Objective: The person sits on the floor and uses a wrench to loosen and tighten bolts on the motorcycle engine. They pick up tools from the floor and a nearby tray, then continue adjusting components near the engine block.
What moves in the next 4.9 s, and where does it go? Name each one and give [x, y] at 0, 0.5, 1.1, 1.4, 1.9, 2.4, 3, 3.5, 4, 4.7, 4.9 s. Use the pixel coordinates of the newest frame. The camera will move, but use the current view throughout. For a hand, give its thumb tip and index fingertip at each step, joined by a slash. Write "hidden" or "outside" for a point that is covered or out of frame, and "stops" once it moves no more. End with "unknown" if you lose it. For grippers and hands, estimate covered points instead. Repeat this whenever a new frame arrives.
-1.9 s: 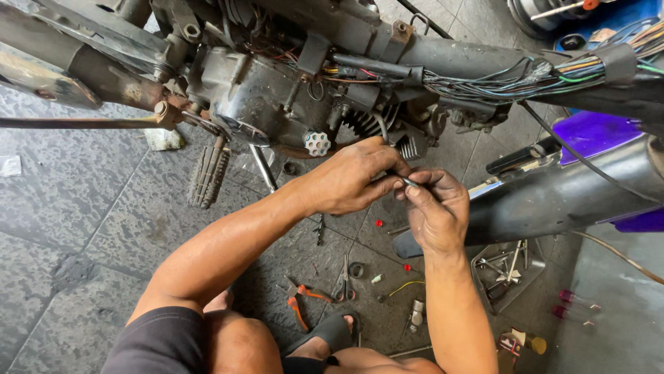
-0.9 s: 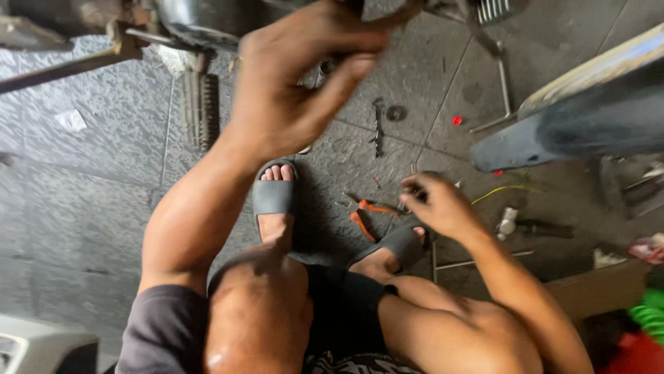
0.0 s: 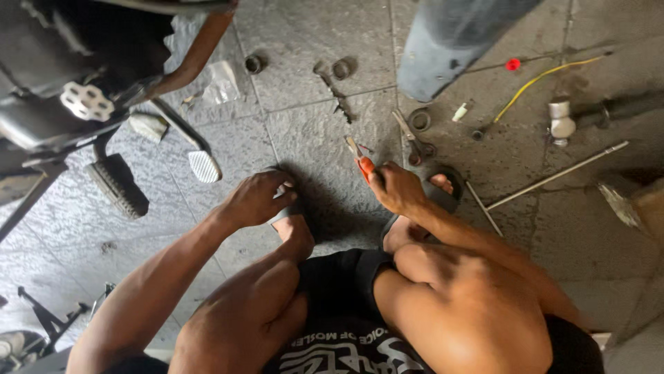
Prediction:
black tape roll: [419, 119] [419, 119] [464, 100] [468, 119] hidden hidden hidden hidden hidden hidden hidden
yellow wire with socket: [531, 83] [531, 83] [531, 83] [531, 83] [531, 83] [531, 83] [531, 83] [531, 83] [531, 83] [491, 95] hidden
flat metal strip: hidden hidden [481, 19] [481, 19] [481, 19] [481, 19] [519, 51] [541, 71] hidden hidden hidden
left hand: [294, 195]/[293, 184] [295, 182]/[289, 174] [380, 105]/[392, 108] [396, 107]/[404, 117] [370, 135]/[364, 137] [354, 124]/[347, 123] outside [367, 74]/[362, 68] [367, 190]/[384, 164] [406, 138]/[406, 131] [379, 118]/[381, 126]
right hand: [368, 170]/[380, 174] [389, 126]/[424, 102] [381, 126]/[395, 92] [387, 145]/[404, 111] outside outside outside [519, 100]/[530, 101] unknown

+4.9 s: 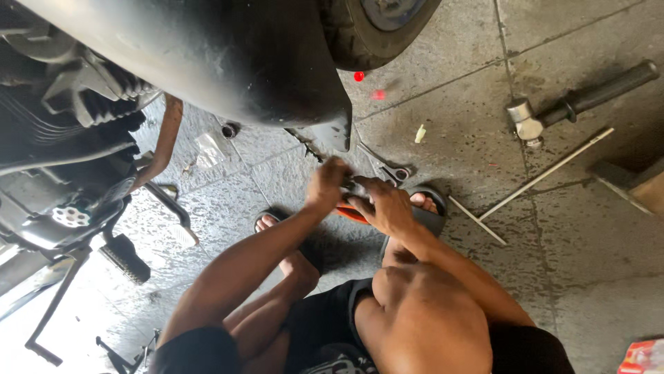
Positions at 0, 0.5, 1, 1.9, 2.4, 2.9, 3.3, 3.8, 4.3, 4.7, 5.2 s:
orange-handled pliers: [350, 213] [350, 213] [362, 223] [378, 185] [406, 163] [581, 41] outside stops
T-handle socket wrench: [543, 176] [543, 176] [543, 176] outside outside outside hidden hidden hidden hidden hidden
ball-peen hammer: [565, 107] [565, 107] [565, 107] [565, 107] [565, 107] [565, 107] [590, 124] [563, 156] [560, 129] outside [540, 168]
left hand: [344, 160]/[351, 165] [259, 183]/[226, 159] [341, 218]/[348, 195] [372, 198]/[356, 178] [403, 174]/[381, 156] [532, 79]/[481, 61] [520, 104]/[513, 60] [366, 181]/[365, 161] [310, 215]/[307, 198] [290, 227]/[287, 212] [296, 207]/[291, 197]
right hand: [345, 192]/[353, 170] [371, 164]/[382, 142] unknown

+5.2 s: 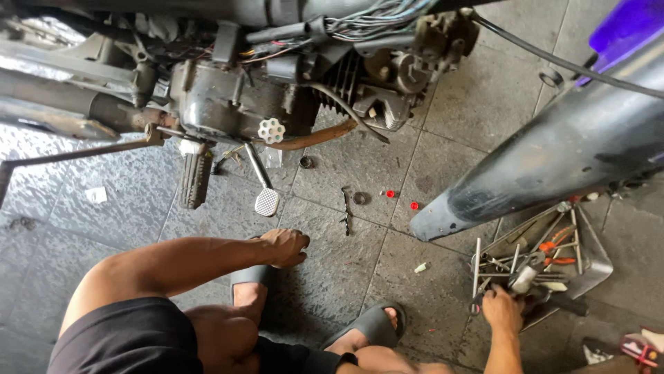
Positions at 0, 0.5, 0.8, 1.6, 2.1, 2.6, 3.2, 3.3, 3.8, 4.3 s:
metal tool tray: [542, 263] [524, 270] [510, 296] [500, 304] stops
small silver wrench: hidden hidden hidden hidden hidden hidden [498, 327] [517, 331] [558, 304] hidden
left hand: [302, 258]/[298, 249] [317, 266]/[316, 255] [304, 277]/[308, 264] [288, 275]/[290, 262] [375, 195]/[371, 187] [377, 191]/[366, 186] [373, 257]/[367, 246] [413, 283]/[414, 276] [510, 265]/[507, 223] [481, 261]/[498, 227]
right hand: [487, 284]/[492, 278] [465, 294]/[472, 292] [434, 321]/[442, 317] [471, 334]/[476, 321] [480, 287]/[495, 307] [477, 297]/[494, 311] [509, 333]/[514, 334] [529, 340]/[532, 342] [584, 298]/[580, 296] [641, 151]/outside

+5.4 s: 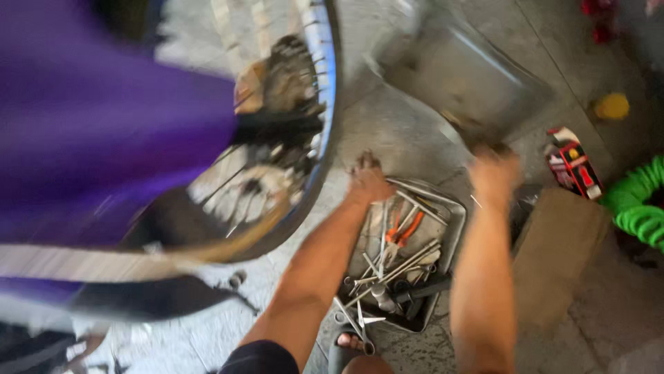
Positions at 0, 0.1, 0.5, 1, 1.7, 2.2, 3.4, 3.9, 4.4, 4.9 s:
small silver wrench: hidden hidden hidden hidden hidden hidden [299, 323] [97, 264] [72, 228] [48, 194]
cut plastic jug drain pan: [462, 78] [479, 123] [398, 273] [424, 281] [284, 308] [244, 306] [108, 356] stops
small red cap: [258, 246] [258, 246] [258, 246] [258, 246] [193, 314] [142, 369] outside stops
left hand: [400, 188]/[379, 154] [406, 192]/[388, 165] [294, 358]/[294, 347] [291, 243]/[287, 222] [183, 311]/[178, 300] [158, 358]/[150, 355] [209, 360]/[202, 347] [28, 263]/[34, 239] [2, 229]/[23, 206] outside/[18, 218]
right hand: [482, 143]/[489, 142] [516, 189]/[521, 182] [474, 283]/[475, 276] [508, 298]/[509, 290] [391, 293]/[399, 293] [330, 249]/[340, 245] [283, 314]/[283, 320] [108, 272]/[112, 258] [83, 246]/[55, 221] [50, 207]/[72, 203]

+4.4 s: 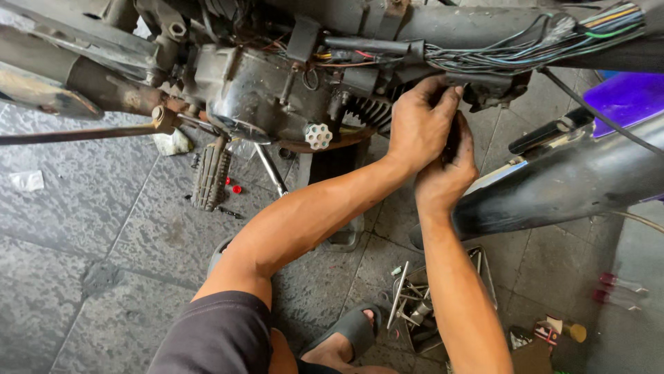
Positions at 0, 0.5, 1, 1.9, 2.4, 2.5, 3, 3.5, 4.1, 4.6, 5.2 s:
small silver wrench: [468, 128] [470, 97] [472, 101] [476, 109] [484, 107] [483, 108] [482, 111] [476, 119] [474, 116] hidden hidden
left hand: [457, 89]/[449, 82] [464, 93]/[463, 93] [460, 97]/[463, 96] [454, 110]/[457, 97] [414, 156]/[412, 121] [418, 156]/[414, 123] [427, 163]/[425, 125] [425, 166]/[424, 127] [426, 167]/[423, 130] [423, 174]/[423, 135] [423, 183]/[424, 145]
right hand: [440, 132]/[459, 111] [469, 105]/[449, 104] [471, 104]/[445, 109] [485, 103]/[467, 127] [488, 118]/[466, 124] [488, 119]/[466, 124] [483, 123]/[466, 123] [470, 127]/[464, 124] [497, 102]/[464, 117] [490, 107]/[460, 131] [487, 128]/[461, 153]

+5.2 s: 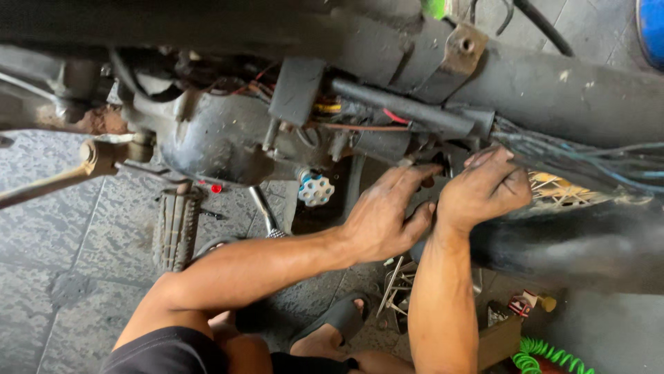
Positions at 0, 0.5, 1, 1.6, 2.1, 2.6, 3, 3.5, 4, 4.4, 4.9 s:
small silver wrench: hidden hidden hidden hidden hidden hidden [511, 130] [469, 122] hidden hidden hidden
left hand: [429, 210]/[436, 165] [430, 205]/[439, 156] [437, 209]/[453, 145] [506, 166]/[501, 115] [464, 190]/[465, 138] [481, 194]/[478, 127] [426, 178]/[438, 133] [460, 172]/[464, 114] [503, 192]/[495, 121] [471, 171]/[488, 109] [453, 177]/[481, 115]
right hand: [515, 148]/[477, 167] [499, 142]/[473, 144] [509, 131]/[488, 131] [526, 132]/[498, 135] [512, 137]/[482, 166] [510, 129]/[482, 149] [504, 137]/[491, 130] [449, 144]/[442, 136] [430, 123]/[426, 106] [413, 122]/[412, 104] [434, 145]/[415, 133]

